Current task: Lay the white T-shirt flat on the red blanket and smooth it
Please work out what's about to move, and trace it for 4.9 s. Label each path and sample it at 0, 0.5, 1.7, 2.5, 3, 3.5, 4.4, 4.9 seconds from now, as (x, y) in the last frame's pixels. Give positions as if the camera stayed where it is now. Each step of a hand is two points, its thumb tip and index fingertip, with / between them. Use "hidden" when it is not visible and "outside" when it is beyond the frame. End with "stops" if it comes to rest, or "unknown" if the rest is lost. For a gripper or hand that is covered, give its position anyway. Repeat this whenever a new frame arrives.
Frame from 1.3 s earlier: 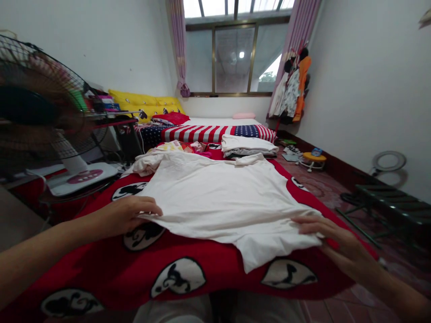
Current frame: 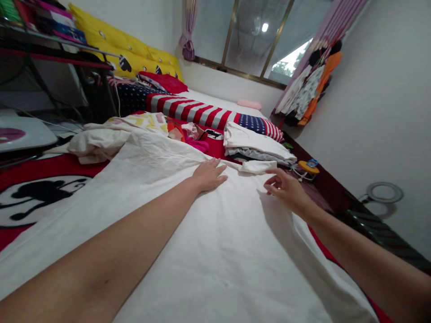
right hand: (263, 187)/(263, 175) (250, 162)/(251, 161) (287, 185)/(291, 183) (264, 235)/(260, 208) (280, 248)/(274, 221) unknown

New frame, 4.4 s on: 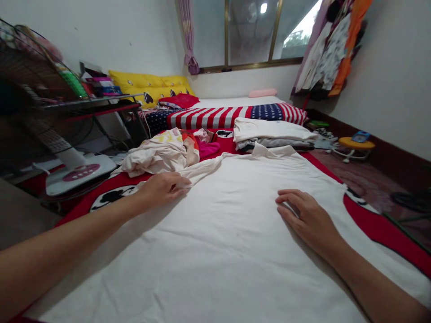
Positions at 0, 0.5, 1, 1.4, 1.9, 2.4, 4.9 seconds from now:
white T-shirt: (226, 220) (223, 222) (221, 217) (224, 215) (226, 216) (227, 220) (230, 208)
left hand: (186, 187)/(191, 182) (187, 183)/(183, 182) (166, 145)/(163, 140) (165, 138)/(166, 133) (193, 149)/(189, 147) (205, 185)/(208, 171) (139, 221)/(148, 209)
right hand: (281, 206)/(277, 204) (281, 206)/(277, 204) (281, 206)/(277, 204) (282, 205)/(277, 203) (281, 206)/(278, 204) (281, 206)/(276, 204) (348, 251)/(341, 232)

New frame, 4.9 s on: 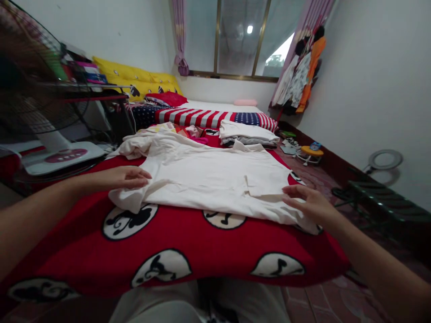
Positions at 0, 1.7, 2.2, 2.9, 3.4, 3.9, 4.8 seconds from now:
white T-shirt: (215, 178) (212, 174) (210, 174) (211, 173) (210, 171) (211, 172) (204, 170)
right hand: (282, 199)/(282, 193) (271, 170)/(273, 175) (275, 172)/(276, 168) (228, 193)/(225, 181) (228, 193)/(225, 180) (228, 193)/(225, 180) (257, 175)/(255, 173)

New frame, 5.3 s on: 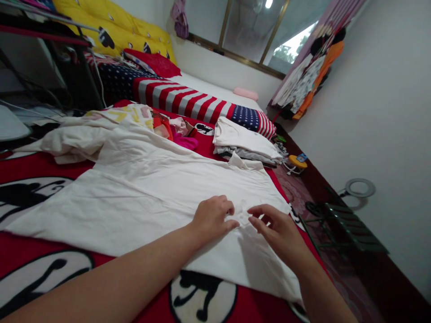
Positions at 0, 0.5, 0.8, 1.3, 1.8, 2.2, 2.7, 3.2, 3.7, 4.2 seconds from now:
left hand: (238, 224)/(231, 217) (237, 222)/(232, 216) (233, 213)/(231, 213) (232, 213)/(228, 214) (240, 219)/(232, 218) (233, 210)/(230, 212) (215, 225)/(214, 215) (205, 216)/(206, 214) (250, 259)/(254, 229) (247, 261)/(252, 228)
right hand: (249, 219)/(247, 216) (239, 213)/(241, 216) (244, 204)/(243, 205) (254, 208)/(253, 205) (257, 204)/(257, 206) (256, 206)/(256, 206) (255, 204)/(261, 194) (257, 203)/(259, 204) (260, 201)/(261, 201) (301, 222)/(298, 220)

